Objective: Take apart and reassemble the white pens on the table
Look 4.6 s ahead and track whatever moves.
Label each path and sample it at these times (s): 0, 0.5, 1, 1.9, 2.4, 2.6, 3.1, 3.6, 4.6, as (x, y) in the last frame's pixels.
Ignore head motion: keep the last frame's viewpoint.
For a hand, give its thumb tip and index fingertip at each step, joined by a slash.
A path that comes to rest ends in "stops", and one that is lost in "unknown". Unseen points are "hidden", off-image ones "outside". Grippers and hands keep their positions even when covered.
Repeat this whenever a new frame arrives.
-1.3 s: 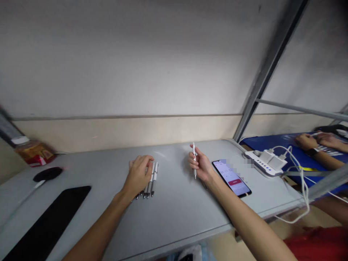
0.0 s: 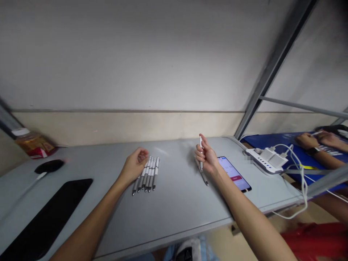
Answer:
white pen with grey grip: (201, 154) (200, 155) (200, 156) (200, 154) (202, 154) (202, 153) (205, 166) (202, 166) (202, 166)
left hand: (148, 158)/(148, 155) (152, 159)/(150, 158) (152, 159)/(151, 158) (151, 161)/(151, 160) (152, 160)/(152, 159) (153, 162)/(156, 158) (159, 168)/(159, 166) (160, 168)/(156, 169) (161, 170)/(156, 172)
right hand: (201, 142)/(201, 135) (200, 142)/(200, 137) (200, 142)/(199, 138) (201, 141)/(199, 137) (202, 140)/(202, 138) (200, 142)/(198, 139) (198, 153)/(200, 153) (198, 156)/(198, 156) (200, 153)/(200, 155)

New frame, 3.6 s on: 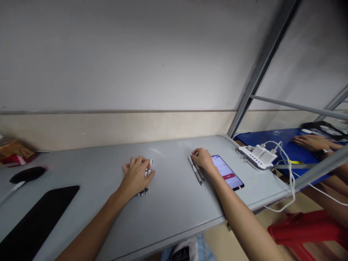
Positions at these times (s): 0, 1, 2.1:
white pen with grey grip: (149, 174) (151, 173) (166, 162)
left hand: (152, 170)/(149, 171) (154, 172)/(148, 175) (154, 167)/(158, 166)
right hand: (192, 156)/(193, 156) (194, 153)/(194, 154) (172, 155)/(174, 171)

